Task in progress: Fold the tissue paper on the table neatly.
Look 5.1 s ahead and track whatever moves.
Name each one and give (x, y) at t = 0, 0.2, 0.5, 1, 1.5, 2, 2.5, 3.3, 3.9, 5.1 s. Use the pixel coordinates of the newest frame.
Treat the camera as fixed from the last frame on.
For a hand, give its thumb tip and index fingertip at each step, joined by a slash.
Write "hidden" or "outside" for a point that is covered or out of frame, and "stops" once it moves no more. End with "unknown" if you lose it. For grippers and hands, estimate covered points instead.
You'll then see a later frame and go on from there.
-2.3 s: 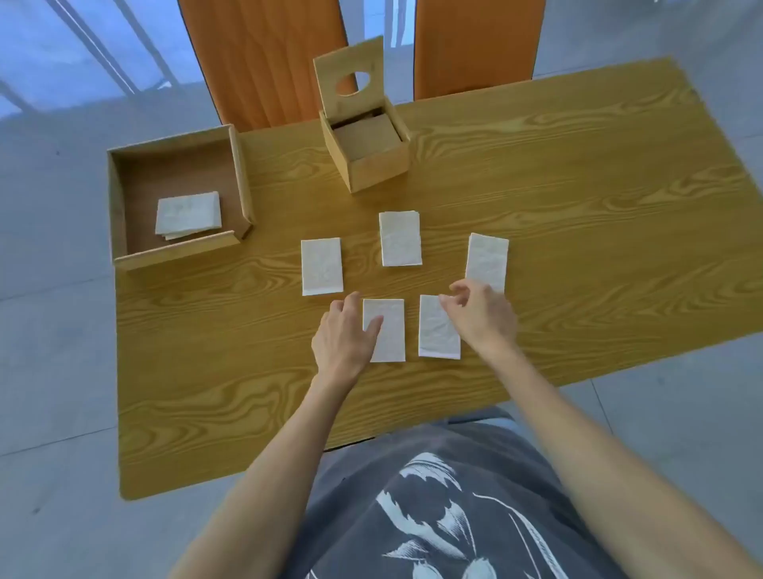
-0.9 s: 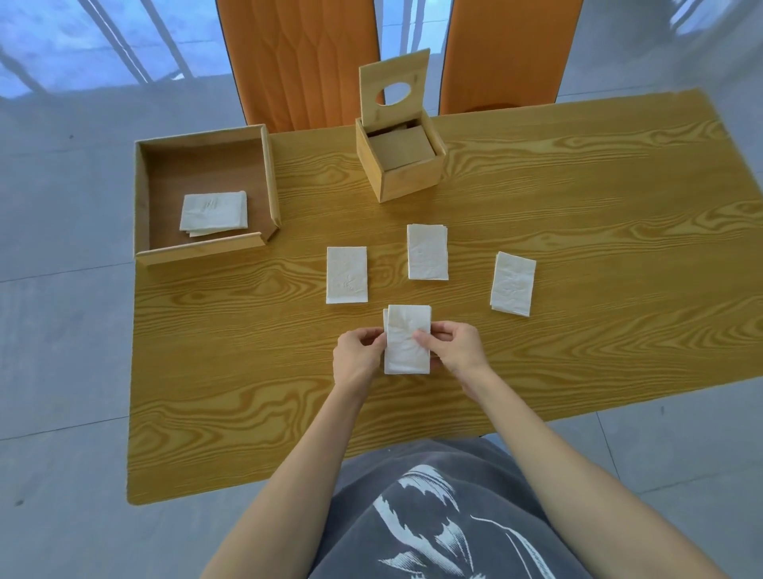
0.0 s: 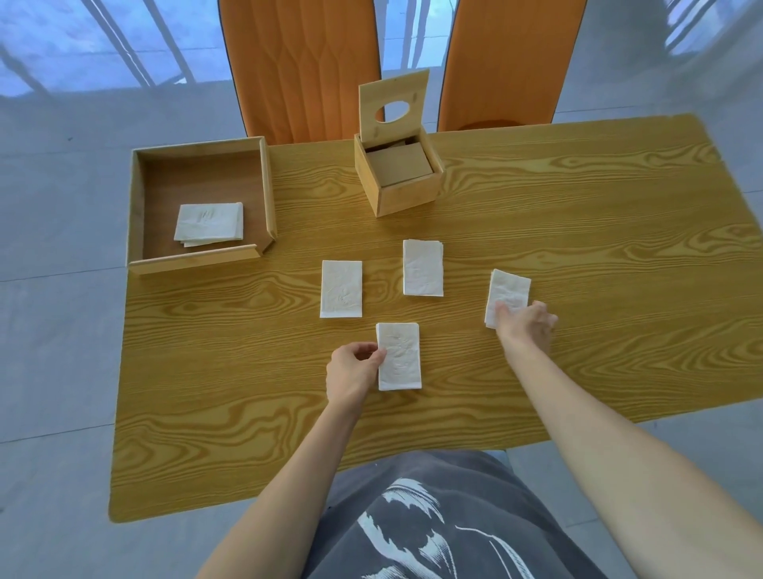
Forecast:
folded white tissue: (508, 297) (506, 297) (495, 307) (409, 339) (400, 353) (399, 352) (399, 352) hidden hidden hidden
folded white tissue: (423, 267) (423, 267) (423, 267) (423, 267) (423, 267) (421, 267) (429, 272) (404, 349) (405, 351) (404, 366)
folded white tissue: (341, 289) (341, 289) (341, 289) (341, 289) (341, 289) (341, 289) (341, 289) (341, 289) (341, 289) (415, 317)
right hand: (502, 304)/(531, 310) (499, 303)/(524, 309) (494, 314)/(513, 309) (419, 340)/(422, 339) (404, 347)/(422, 342) (428, 267)/(451, 271) (435, 280)/(440, 283) (411, 353)/(411, 356) (393, 303)/(411, 296) (425, 326)/(425, 323)

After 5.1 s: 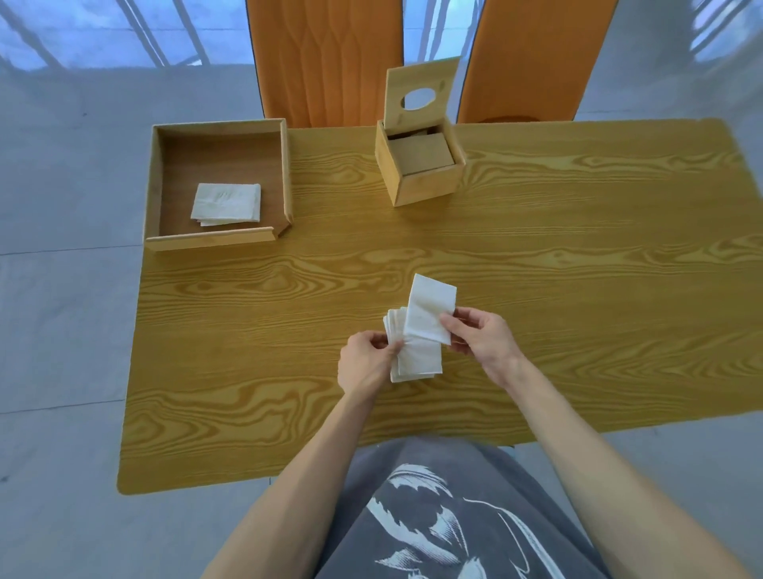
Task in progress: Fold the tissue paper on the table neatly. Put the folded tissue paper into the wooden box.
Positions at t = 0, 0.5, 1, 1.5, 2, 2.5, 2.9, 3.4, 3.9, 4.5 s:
folded white tissue: (430, 309) (419, 342) (413, 318) (412, 295) (416, 300) (431, 234) (429, 141) (427, 145) (423, 149) (421, 147)
left hand: (400, 337)/(391, 339) (399, 329)/(393, 337) (420, 326)/(397, 311) (397, 305)/(392, 288) (398, 303)/(397, 291) (409, 218)/(404, 217) (408, 117)/(397, 130) (404, 120)/(392, 131) (401, 121)/(393, 127) (395, 130)/(379, 128)
right hand: (441, 318)/(440, 315) (430, 342)/(442, 330) (427, 331)/(429, 318) (435, 301)/(433, 283) (436, 310)/(435, 296) (459, 228)/(462, 220) (458, 111)/(462, 120) (448, 114)/(451, 126) (445, 130)/(456, 129) (445, 134)/(461, 131)

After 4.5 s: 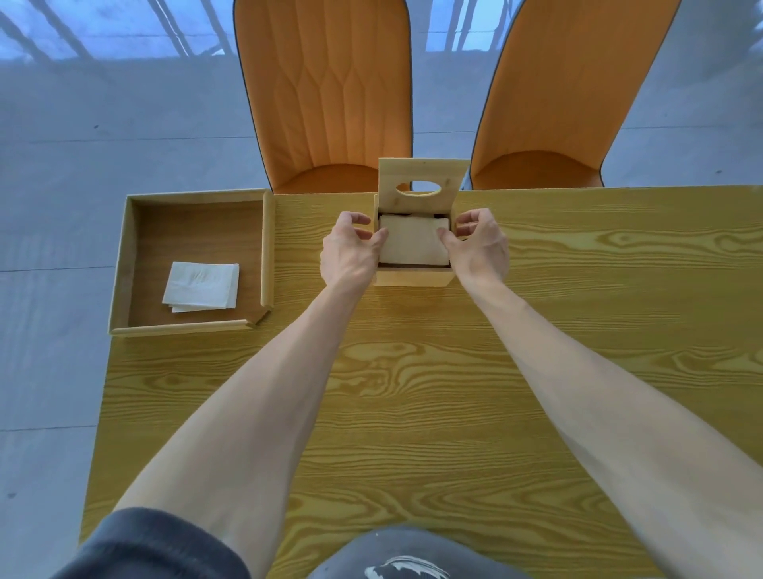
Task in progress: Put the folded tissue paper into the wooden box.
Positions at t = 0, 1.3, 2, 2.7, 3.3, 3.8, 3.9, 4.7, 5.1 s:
small stack of white tissues: (202, 285) (200, 287) (205, 299) (222, 281) (377, 268) (413, 242) stops
left hand: (383, 225)/(366, 218) (160, 276)/(140, 269) (183, 293)/(176, 291) (198, 280)/(206, 278) (356, 257)/(351, 256) (385, 225)/(375, 223) (387, 221)/(377, 220) (380, 213)/(365, 213) (392, 138)/(367, 173)
right hand: (441, 226)/(461, 220) (214, 289)/(211, 296) (204, 293)/(206, 285) (224, 275)/(235, 261) (402, 267)/(414, 254) (444, 230)/(449, 227) (446, 227)/(451, 225) (457, 221)/(469, 218) (466, 139)/(473, 175)

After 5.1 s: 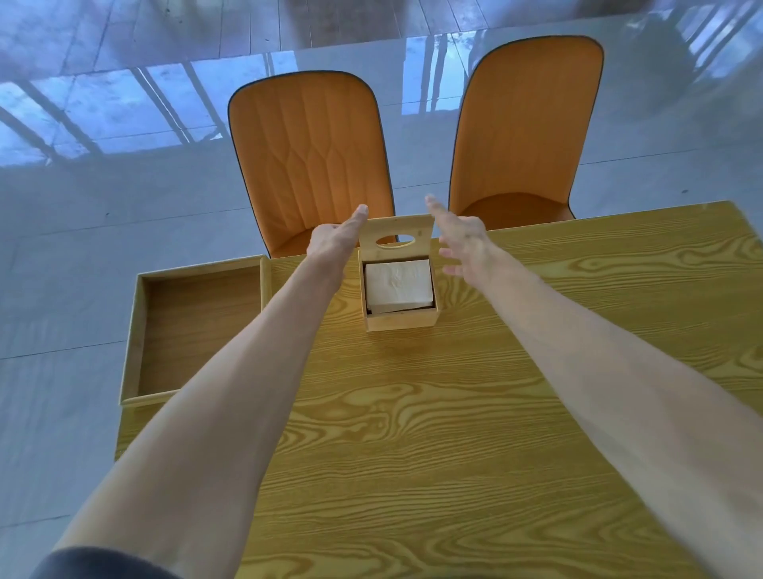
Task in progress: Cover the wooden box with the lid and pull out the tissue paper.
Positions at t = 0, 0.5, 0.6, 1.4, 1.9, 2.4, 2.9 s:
wooden lid with oval hole: (396, 238) (398, 252) (397, 262) (397, 281) stops
left hand: (365, 203)/(349, 232) (373, 249)/(350, 261) (376, 265)/(350, 269) (381, 305)/(352, 274) (393, 305)/(364, 261) (382, 297)/(361, 263) (382, 298)/(362, 265)
right hand: (428, 197)/(443, 224) (425, 243)/(441, 250) (425, 258)/(440, 260) (419, 301)/(443, 280) (423, 293)/(446, 267) (390, 278)/(388, 263) (397, 272)/(398, 270)

